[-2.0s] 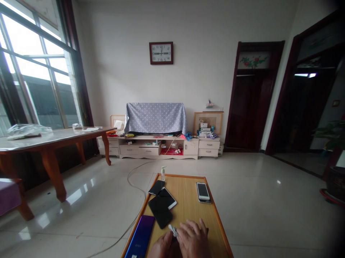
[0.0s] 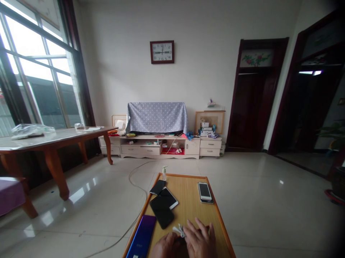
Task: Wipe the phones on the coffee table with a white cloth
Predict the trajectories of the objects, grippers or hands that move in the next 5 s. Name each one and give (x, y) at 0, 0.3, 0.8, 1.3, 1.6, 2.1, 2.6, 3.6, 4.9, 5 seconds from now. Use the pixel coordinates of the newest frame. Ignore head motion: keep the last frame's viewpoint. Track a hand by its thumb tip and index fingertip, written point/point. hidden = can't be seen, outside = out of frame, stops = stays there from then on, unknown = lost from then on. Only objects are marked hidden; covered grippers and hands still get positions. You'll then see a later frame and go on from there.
dark navy phone: (181, 243) (190, 235) (191, 235) (191, 235) (187, 237) (185, 236) (185, 240) (189, 240) (190, 232) (194, 230)
small white cloth: (179, 230) (199, 218) (206, 220) (204, 218) (187, 227) (188, 224) (188, 226) (199, 244) (192, 232) (192, 232)
left hand: (179, 243)/(179, 244) (176, 243)/(177, 246) (177, 243)/(177, 247) (177, 242)/(177, 244) (177, 242)/(177, 245) (176, 241)/(177, 240) (174, 244)/(177, 236) outside/(181, 237) (183, 252)/(182, 231) (180, 252)/(183, 231)
right hand: (187, 236)/(182, 228) (206, 228)/(204, 219) (209, 230)/(207, 225) (208, 228)/(205, 220) (195, 236)/(190, 226) (195, 229)/(191, 223) (193, 227)/(192, 229) (203, 235)/(202, 237) (190, 237)/(190, 223) (183, 248)/(182, 231)

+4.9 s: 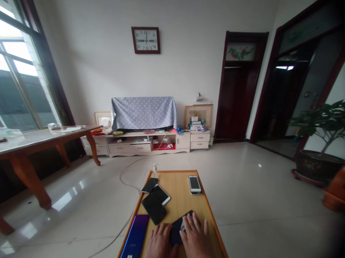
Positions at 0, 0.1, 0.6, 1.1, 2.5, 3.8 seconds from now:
small white cloth: (183, 227) (183, 227) (182, 224) (183, 214) hidden hidden
left hand: (174, 248)/(173, 228) (172, 247)/(174, 228) (174, 246)/(170, 223) (172, 248)/(169, 221) (167, 249)/(169, 226) (169, 248)/(169, 228)
right hand: (181, 232)/(180, 219) (174, 243)/(173, 227) (181, 226)/(180, 215) (183, 219)/(184, 209) (170, 240)/(167, 227) (173, 235)/(171, 226)

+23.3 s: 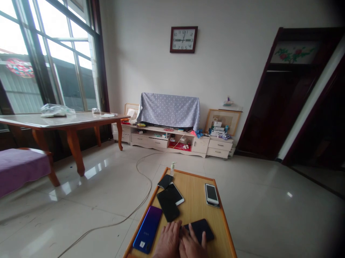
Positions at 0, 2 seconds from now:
dark navy phone: (197, 231) (220, 229)
left hand: (182, 246)/(180, 224) (222, 243)/(203, 227)
right hand: (181, 239)/(175, 230) (227, 237)/(225, 248)

